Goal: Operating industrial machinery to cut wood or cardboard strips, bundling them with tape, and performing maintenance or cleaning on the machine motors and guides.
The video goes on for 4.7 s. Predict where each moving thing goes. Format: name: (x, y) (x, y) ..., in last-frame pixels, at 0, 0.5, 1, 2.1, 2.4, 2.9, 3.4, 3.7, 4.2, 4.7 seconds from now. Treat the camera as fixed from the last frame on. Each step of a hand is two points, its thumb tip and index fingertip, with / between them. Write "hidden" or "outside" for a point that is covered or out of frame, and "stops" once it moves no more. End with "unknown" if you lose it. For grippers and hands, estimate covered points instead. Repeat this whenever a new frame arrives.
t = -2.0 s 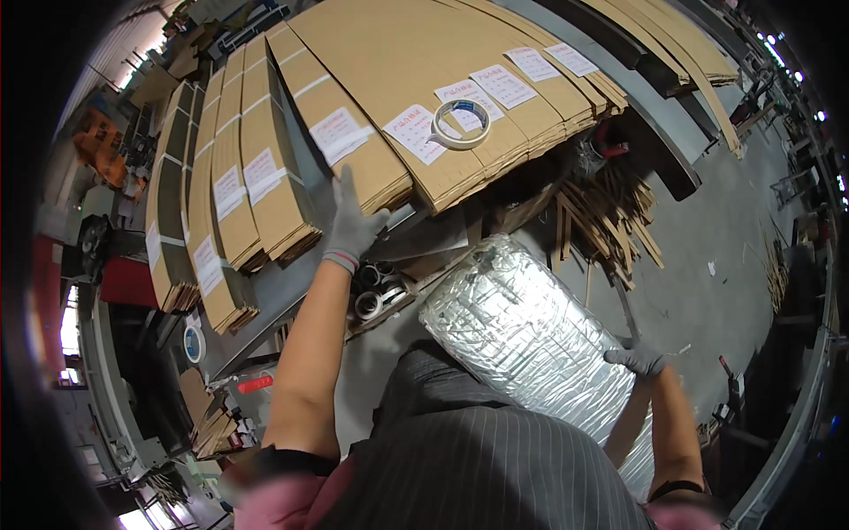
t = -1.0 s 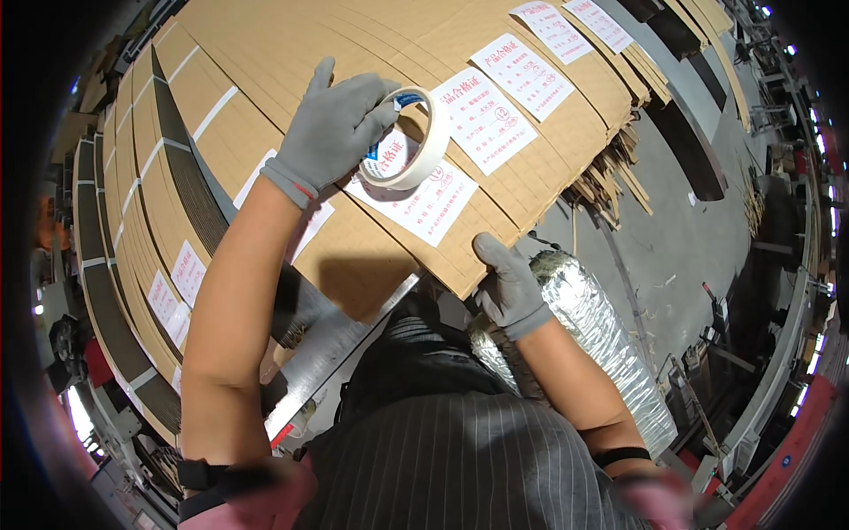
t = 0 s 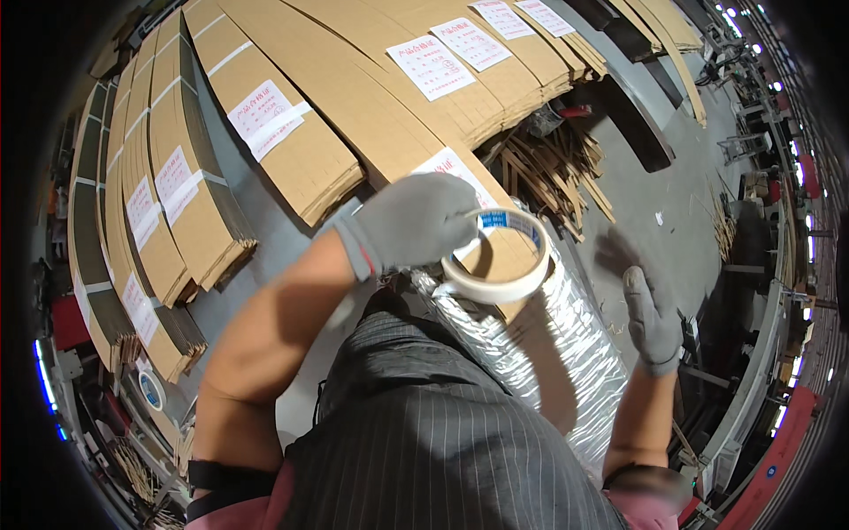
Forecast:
roll of white tape: (496, 254) (527, 254) hidden hidden (463, 292) (504, 228) (530, 185) (521, 218) (498, 295) (503, 253)
bundle of long cardboard strips: (358, 126) (358, 126) (391, 150) (383, 104) (394, 126) (395, 149) (404, 141) (403, 156) (438, 196) (436, 197)
left hand: (485, 229)/(474, 221) (409, 353)/(393, 352) (438, 251)/(445, 239) (488, 278)/(531, 244) (426, 328)/(417, 326) (422, 259)/(420, 228) (483, 200)/(481, 168) (467, 237)/(484, 180) (435, 330)/(423, 330) (431, 266)/(428, 237)
right hand: (625, 271)/(614, 233) (575, 313)/(573, 302) (448, 251)/(431, 189) (525, 189)/(529, 189) (498, 279)/(498, 265) (449, 223)/(451, 178) (523, 169)/(520, 157) (492, 194)/(508, 186) (530, 243)/(523, 242) (435, 258)/(445, 188)

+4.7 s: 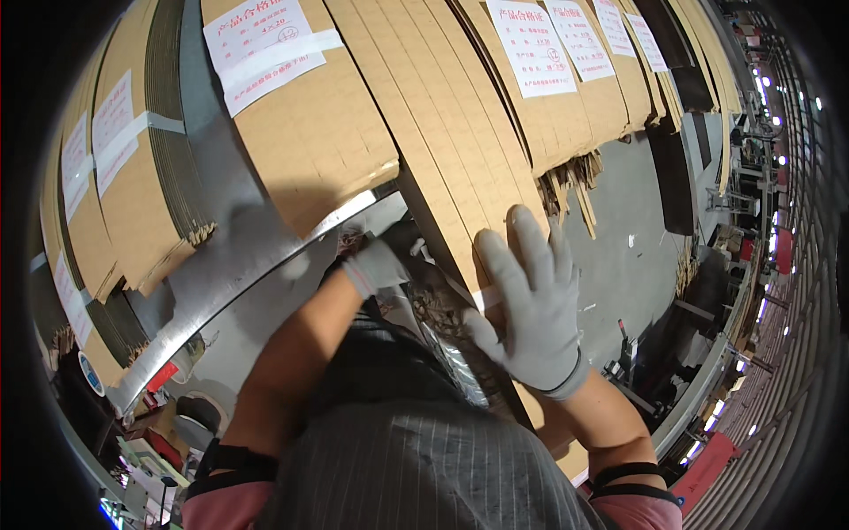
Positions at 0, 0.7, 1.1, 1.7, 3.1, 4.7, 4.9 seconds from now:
roll of white tape: (562, 329) (576, 264) (581, 232) hidden (617, 183) hidden hidden
bundle of long cardboard strips: (484, 225) (510, 273) (528, 334) (527, 336) (510, 291) (410, 500) (416, 502)
left hand: (431, 274)/(435, 240) (482, 306)/(560, 229) (537, 400)/(562, 377) (443, 277)/(455, 260) (547, 354)/(570, 327) (388, 515)/(385, 485) (395, 504)/(395, 472)
right hand: (473, 314)/(511, 229) (555, 271)/(594, 272) (587, 245)/(593, 242) (522, 210)/(510, 211) (607, 210)/(613, 208) (419, 465)/(425, 441) (404, 454)/(407, 434)

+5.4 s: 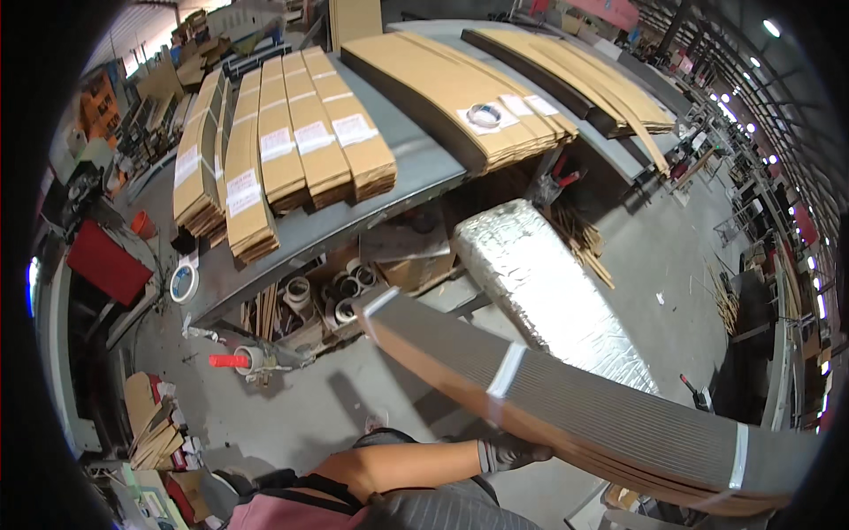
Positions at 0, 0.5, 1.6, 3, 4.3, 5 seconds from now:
bundle of long cardboard strips: (564, 404) (568, 222) (640, 211) hidden hidden hidden
left hand: (555, 448)/(575, 438) (473, 214)/(496, 218) (659, 390)/(666, 374) (650, 343)/(643, 343) (712, 216)/(710, 218) (716, 222)/(714, 224)
right hand: (741, 486)/(746, 486) (666, 476)/(662, 471) outside (738, 365)/(735, 372) (753, 270)/(751, 271) (762, 254)/(761, 256)

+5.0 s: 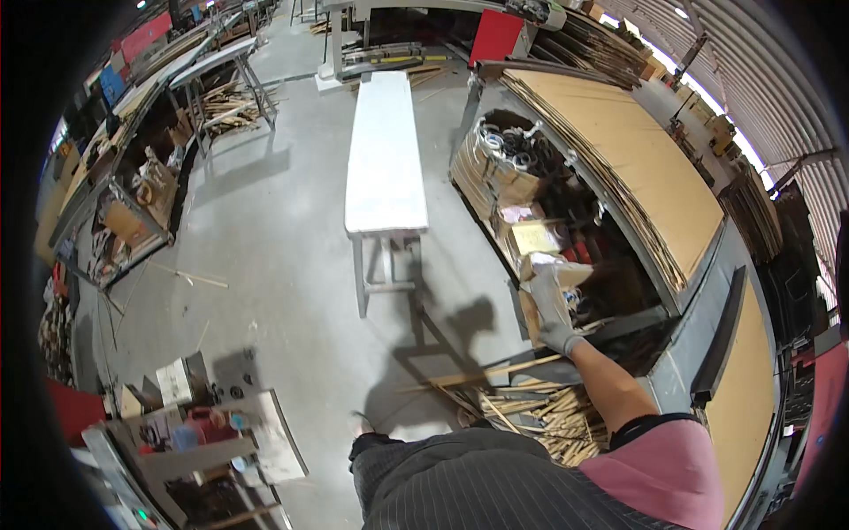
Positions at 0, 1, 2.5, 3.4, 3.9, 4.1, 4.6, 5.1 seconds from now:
green-handled knife: hidden hidden hidden hidden hidden hidden (113, 470) (181, 498)
left hand: (361, 516)/(363, 515) (212, 416)/(215, 413) (101, 418)/(106, 422) unknown
right hand: (534, 343)/(533, 342) (200, 205)/(203, 205) unknown

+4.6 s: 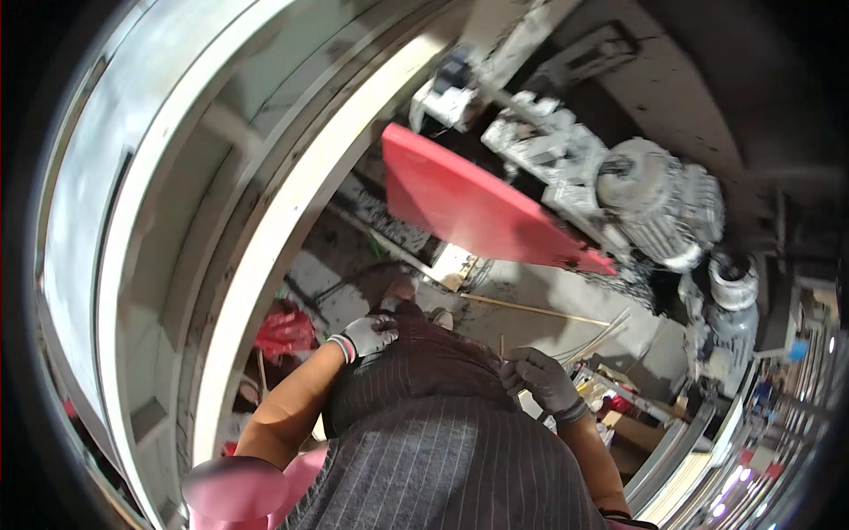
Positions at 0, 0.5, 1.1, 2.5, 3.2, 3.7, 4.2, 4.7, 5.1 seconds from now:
green-handled knife: (336, 239) (291, 251) (291, 251) (427, 393) (477, 377) (640, 355) (718, 349) (723, 347) (723, 342)
left hand: (395, 335)/(394, 329) (351, 352)/(349, 346) (318, 279)/(308, 268) (413, 338)/(418, 339) (536, 414)/(550, 402) (667, 354)/(671, 344) (800, 184)/(782, 197) (804, 193)/(791, 199) (798, 194)/(787, 180)
right hand: (521, 365)/(507, 359) (466, 355)/(465, 351) (430, 351)/(430, 349) (431, 360)/(428, 360) (522, 445)/(511, 401) (705, 397)/(706, 376) (768, 344)/(777, 319) (765, 343)/(776, 327) (762, 345)/(775, 329)

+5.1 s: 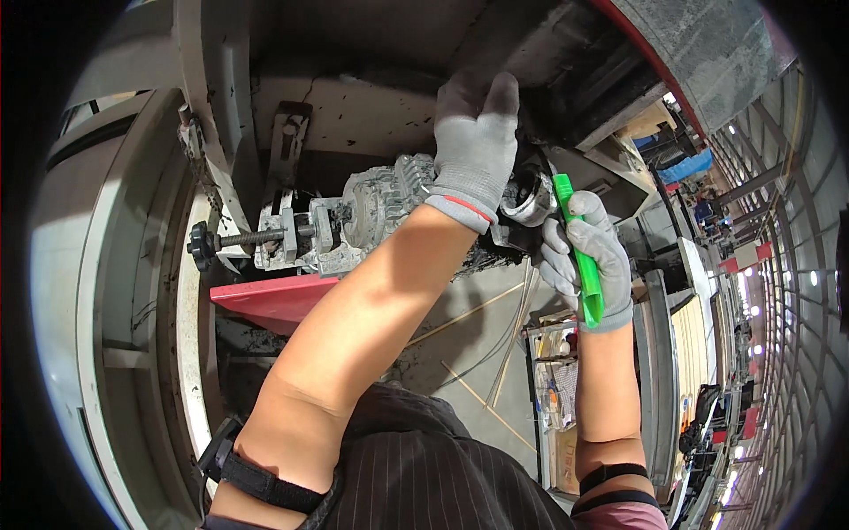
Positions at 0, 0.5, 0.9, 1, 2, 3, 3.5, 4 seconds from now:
green-handled knife: (576, 238) (576, 240) (578, 242) (573, 246) (567, 239) (555, 337) (559, 320) (461, 358)
left hand: (509, 83)/(497, 80) (506, 85)/(506, 90) (506, 97)/(503, 102) (505, 98)/(500, 101) (493, 106)/(492, 112) (516, 316)/(516, 289) (476, 319)/(484, 319) (460, 305)/(468, 310)
right hand: (575, 228)/(578, 205) (584, 232)/(583, 207) (582, 234)/(583, 211) (577, 238)/(580, 215) (570, 232)/(574, 217) (587, 354)/(566, 338) (587, 341)/(569, 294) (469, 341)/(465, 333)

